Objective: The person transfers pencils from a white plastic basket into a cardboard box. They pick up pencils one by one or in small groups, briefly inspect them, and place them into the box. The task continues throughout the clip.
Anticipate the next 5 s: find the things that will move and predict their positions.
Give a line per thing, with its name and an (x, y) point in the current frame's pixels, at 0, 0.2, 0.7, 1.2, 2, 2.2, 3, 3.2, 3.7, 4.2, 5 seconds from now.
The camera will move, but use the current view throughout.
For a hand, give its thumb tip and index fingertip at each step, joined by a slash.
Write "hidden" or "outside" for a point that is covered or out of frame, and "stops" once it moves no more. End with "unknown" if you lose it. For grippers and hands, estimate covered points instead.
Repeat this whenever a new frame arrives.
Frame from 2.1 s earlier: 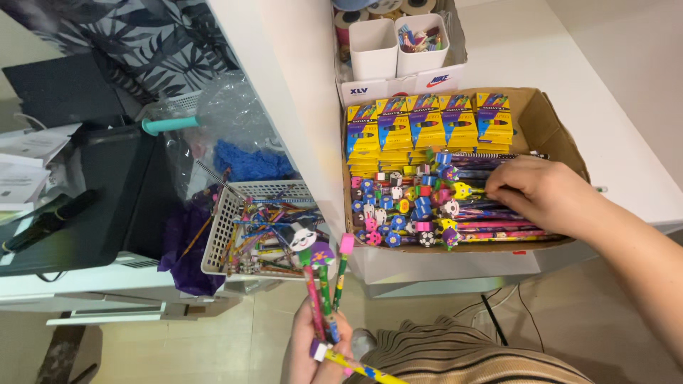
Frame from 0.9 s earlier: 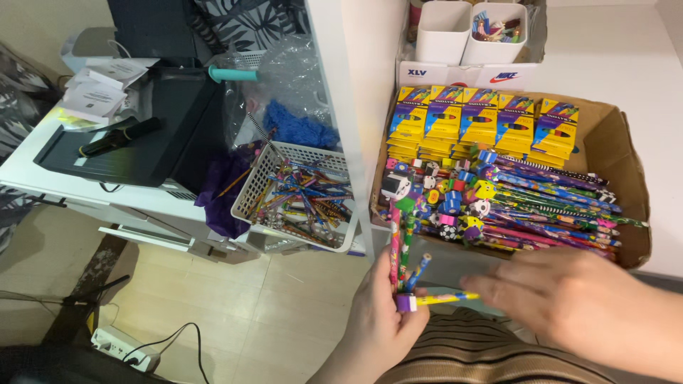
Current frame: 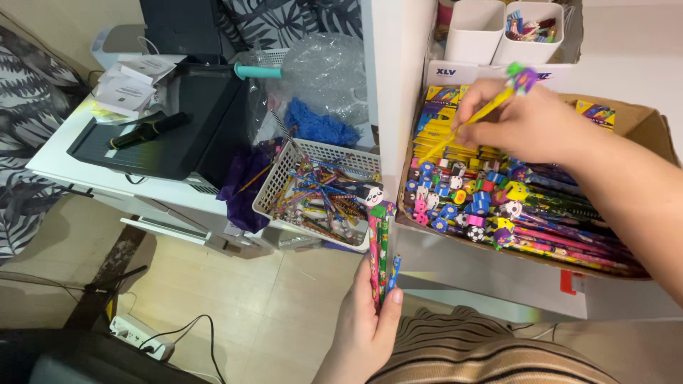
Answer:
yellow pencil with purple eraser topper: (482, 112) (461, 129) (473, 144) (467, 161) (480, 155) (480, 155) (480, 155) (480, 155) (490, 147) stops
green pencil with purple flower topper: (383, 256) (382, 256) (396, 254) (406, 249) (475, 253) (508, 223) (473, 167) stops
blue pencil with pink eraser topper: (393, 277) (392, 278) (403, 278) (409, 276) (469, 285) (452, 273) (422, 262) (429, 261) (429, 256) (434, 254) (425, 255)
dark green pencil with pink cat topper: hidden hidden hidden hidden (461, 263) (452, 257) (417, 234) (424, 229) (426, 227) (429, 225) (422, 227)
pink pencil with panda topper: (374, 251) (374, 251) (388, 248) (397, 246) (450, 247) (443, 239) (407, 236) (415, 234) (417, 231) (422, 229) (415, 231)
left hand: (395, 293)/(375, 249) (394, 294)/(374, 249) (403, 294)/(384, 251) (409, 290)/(396, 247) (457, 299)/(455, 275) (446, 291)/(445, 275) (416, 278)/(418, 259) (423, 276)/(426, 258) (425, 272)/(426, 253) (431, 269)/(432, 251) (425, 268)/(426, 251)
right hand: (460, 134)/(464, 129) (452, 140)/(452, 137) (508, 139)/(502, 126) (498, 161)/(491, 155) (517, 240)/(496, 233) (578, 200)/(553, 195) (515, 163)/(513, 162) (540, 151)/(518, 141) (537, 169)/(525, 148) (540, 160)/(523, 128) (540, 167)/(528, 150)

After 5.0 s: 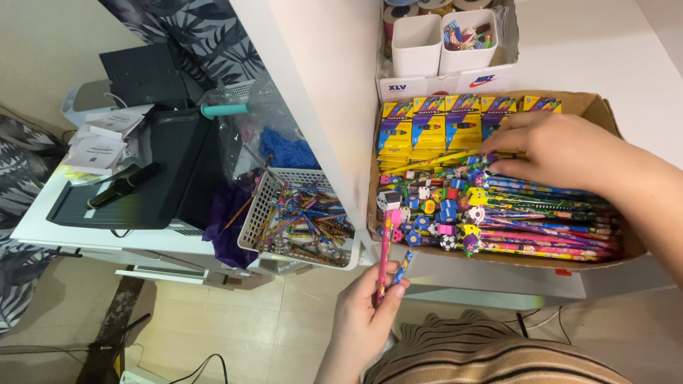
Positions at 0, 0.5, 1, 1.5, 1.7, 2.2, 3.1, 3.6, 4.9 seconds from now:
blue pencil with pink eraser topper: (400, 272) (401, 271) (446, 268) (433, 269) (440, 294) (465, 181) (437, 175) stops
dark green pencil with pink cat topper: (391, 245) (390, 245) (442, 238) (434, 215) (433, 231) (355, 253) (428, 253) (469, 170) (445, 183)
pink pencil with panda topper: (384, 251) (385, 247) (431, 230) (389, 225) (349, 277) (352, 310) (390, 276) (344, 225) (450, 196)
left hand: (399, 287)/(399, 269) (398, 286)/(398, 267) (447, 281)/(446, 261) (435, 266)/(428, 251) (438, 298)/(427, 280) (387, 287)/(380, 256) (423, 304)/(447, 273) (373, 239)/(382, 225) (418, 207)/(423, 169)
right hand: (495, 168)/(483, 153) (490, 166)/(476, 154) (484, 273)/(457, 248) (478, 269)/(477, 263) (469, 318)/(460, 309) (531, 181)/(524, 169) (497, 190)/(468, 154) (526, 163)/(516, 149) (512, 197)/(487, 164)

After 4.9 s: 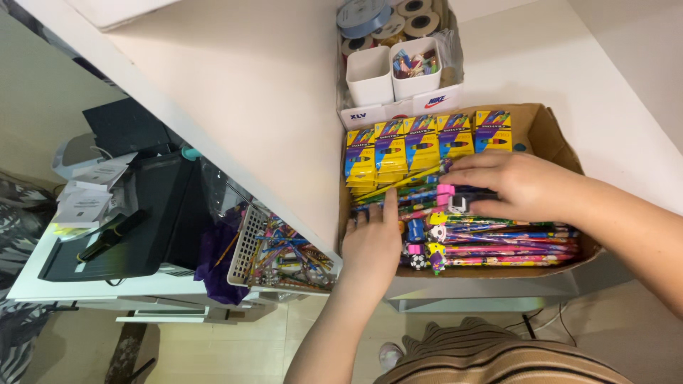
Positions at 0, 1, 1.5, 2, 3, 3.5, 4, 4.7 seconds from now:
blue pencil with pink eraser topper: (406, 195) (406, 195) (406, 195) (406, 195) (405, 187) (417, 180) (413, 185) (418, 182)
dark green pencil with pink cat topper: (408, 206) (408, 206) (408, 206) (408, 206) (408, 194) (411, 177) (407, 182) (414, 182)
left hand: (389, 227)/(389, 190) (380, 220)/(379, 219) (380, 217)/(378, 216) (383, 217)/(379, 217) (382, 221)/(384, 224) (417, 233)/(396, 172) (382, 216)/(398, 185) (395, 198)/(402, 178)
right hand: (470, 211)/(443, 181) (463, 175)/(449, 153) (451, 172)/(438, 165) (455, 170)/(441, 146) (459, 227)/(453, 211) (457, 215)/(447, 200) (465, 188)/(455, 170) (456, 175)/(443, 160)

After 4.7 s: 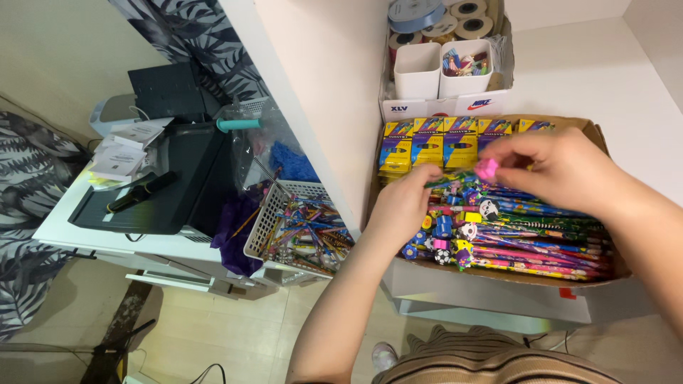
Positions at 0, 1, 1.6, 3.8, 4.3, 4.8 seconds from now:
blue pencil with pink eraser topper: (454, 179) (440, 185) stops
dark green pencil with pink cat topper: (450, 178) (450, 194) (441, 195) stops
bunch of blue and orange pencils with toppers: hidden hidden (312, 219) (303, 212) (280, 198) (232, 193)
left hand: (428, 192)/(438, 173) (418, 212)/(441, 184) (413, 219)/(438, 190) (304, 229)/(305, 213) (284, 195)/(283, 196) (231, 184)/(228, 188)
right hand: (495, 176)/(484, 161) (499, 187)/(493, 172) (510, 200)/(491, 178) unknown

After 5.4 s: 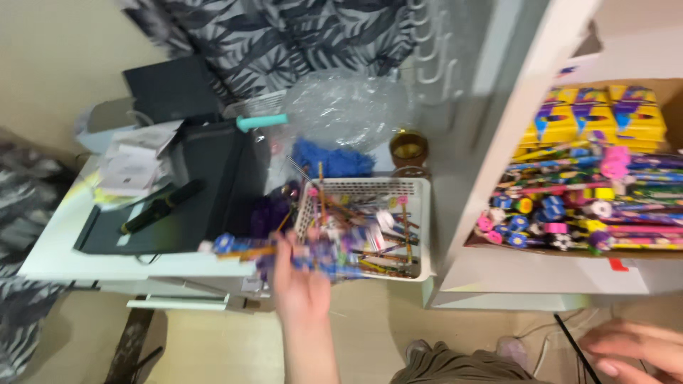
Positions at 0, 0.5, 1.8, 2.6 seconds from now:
bunch of blue and orange pencils with toppers: (293, 254) (437, 320) (494, 319) (515, 314)
purple pencil with white animal topper: hidden (495, 333) (562, 189) (613, 175)
left hand: (279, 242)/(283, 236) (418, 309)/(415, 301) (491, 315)/(480, 303) (498, 307)/(485, 293)
right hand: (596, 363)/(585, 346) (625, 381)/(618, 324) (618, 210)/(602, 179) outside/(664, 309)

